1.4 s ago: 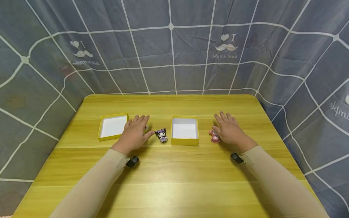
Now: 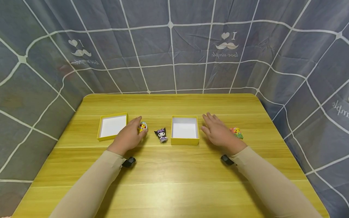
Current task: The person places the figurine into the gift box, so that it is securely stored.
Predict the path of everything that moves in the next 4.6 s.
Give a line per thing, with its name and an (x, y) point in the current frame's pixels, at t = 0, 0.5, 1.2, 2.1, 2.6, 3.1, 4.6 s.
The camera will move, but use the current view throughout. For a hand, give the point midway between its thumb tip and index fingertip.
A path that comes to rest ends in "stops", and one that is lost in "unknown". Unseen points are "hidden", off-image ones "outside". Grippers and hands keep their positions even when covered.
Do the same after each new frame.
yellow Pikachu figurine with white hood: (143, 127) (143, 127) (143, 127) (144, 123) (154, 117) (166, 114) (181, 130)
left hand: (142, 123) (141, 125) (142, 124) (144, 120) (153, 115) (165, 114) (182, 131)
right hand: (201, 121) (196, 122) (193, 124) (193, 124) unknown

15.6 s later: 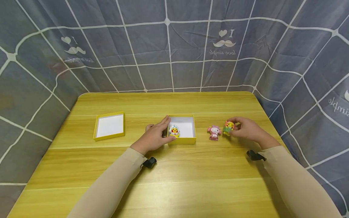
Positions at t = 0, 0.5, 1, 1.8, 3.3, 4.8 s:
yellow figurine with pink hood and green outfit: (228, 128) (209, 121) (192, 123) (187, 129) (185, 132) (185, 132)
right hand: (226, 128) (208, 122) (190, 124) (184, 130) stops

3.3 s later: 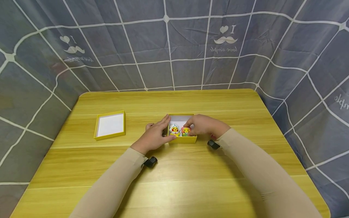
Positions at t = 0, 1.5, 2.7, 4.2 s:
right hand: (184, 132) (184, 132) (205, 117) (212, 128)

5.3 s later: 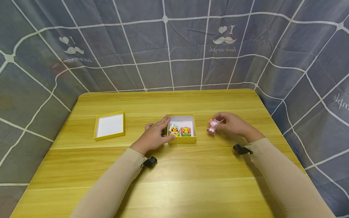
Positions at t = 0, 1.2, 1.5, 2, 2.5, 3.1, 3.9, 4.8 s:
pink My Melody figurine: (213, 126) (190, 114) (188, 116) (187, 117) (186, 119) stops
right hand: (213, 124) (188, 113) (186, 115) (185, 116) (184, 117) stops

